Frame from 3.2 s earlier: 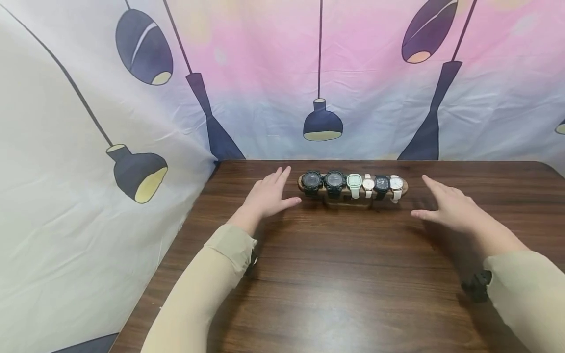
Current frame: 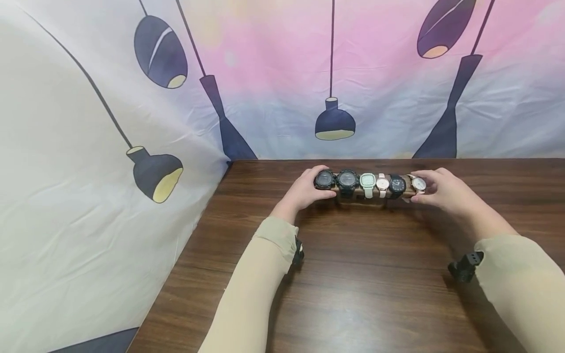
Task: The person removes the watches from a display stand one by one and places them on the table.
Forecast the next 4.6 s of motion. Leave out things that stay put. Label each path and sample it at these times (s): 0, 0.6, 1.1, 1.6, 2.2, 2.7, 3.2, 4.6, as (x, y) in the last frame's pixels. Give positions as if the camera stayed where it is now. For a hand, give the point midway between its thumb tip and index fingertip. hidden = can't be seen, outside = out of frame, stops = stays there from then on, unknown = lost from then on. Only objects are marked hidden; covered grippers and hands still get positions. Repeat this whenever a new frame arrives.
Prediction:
white-faced watch with pale gray strap: (418, 185) (419, 186) (420, 187) (428, 186) (436, 198) (432, 212) (426, 223) (414, 243)
right hand: (405, 186) (399, 184) (401, 186) (410, 186) (423, 199) (419, 214) (412, 222) (407, 238)

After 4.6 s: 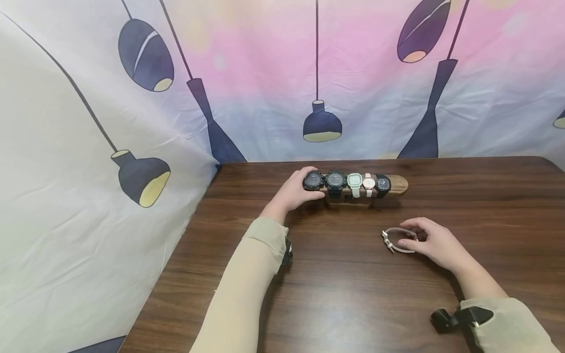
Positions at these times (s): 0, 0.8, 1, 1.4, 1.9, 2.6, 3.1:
right hand: (394, 234) (396, 237) (398, 236) (402, 232) (405, 205) (388, 187) (373, 185)

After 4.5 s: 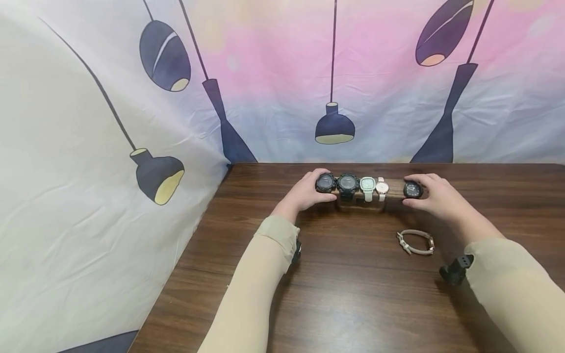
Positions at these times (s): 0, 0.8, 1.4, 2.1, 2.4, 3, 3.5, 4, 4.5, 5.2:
black square-faced watch: (412, 190) (424, 193) (427, 204) (434, 212) (439, 215) (426, 216) (413, 220) (395, 226) (385, 232) (378, 234)
right hand: (398, 190) (411, 192) (417, 202) (429, 209) (435, 212) (426, 213) (414, 218) (396, 224) (386, 229) (379, 231)

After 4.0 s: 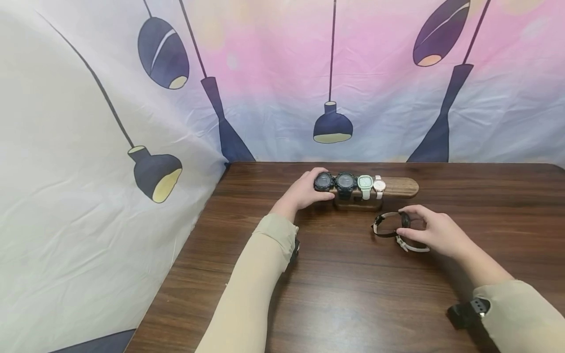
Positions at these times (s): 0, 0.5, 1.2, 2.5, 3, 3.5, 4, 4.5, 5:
black square-faced watch: (392, 224) (383, 230) (376, 231) (371, 235) stops
right hand: (393, 221) (383, 226) (377, 229) (377, 230) (382, 220) (383, 206) (379, 192) (378, 186) (372, 185)

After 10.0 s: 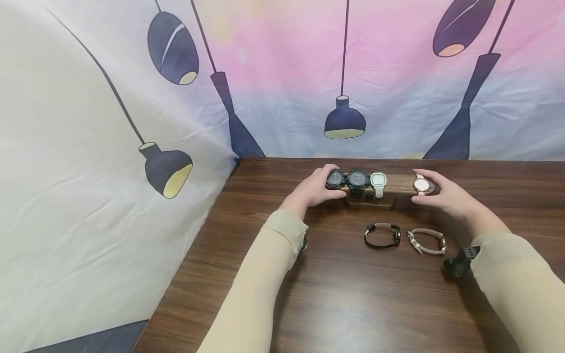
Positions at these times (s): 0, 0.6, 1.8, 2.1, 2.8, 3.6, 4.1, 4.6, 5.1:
rose-gold watch with white strap: (421, 184) (423, 185) (443, 188) (448, 190) (443, 200) (428, 200) (409, 201) (394, 204) (389, 267)
right hand: (409, 183) (411, 183) (432, 186) (436, 189) (432, 201) (414, 202) (396, 203) (380, 205) (370, 206)

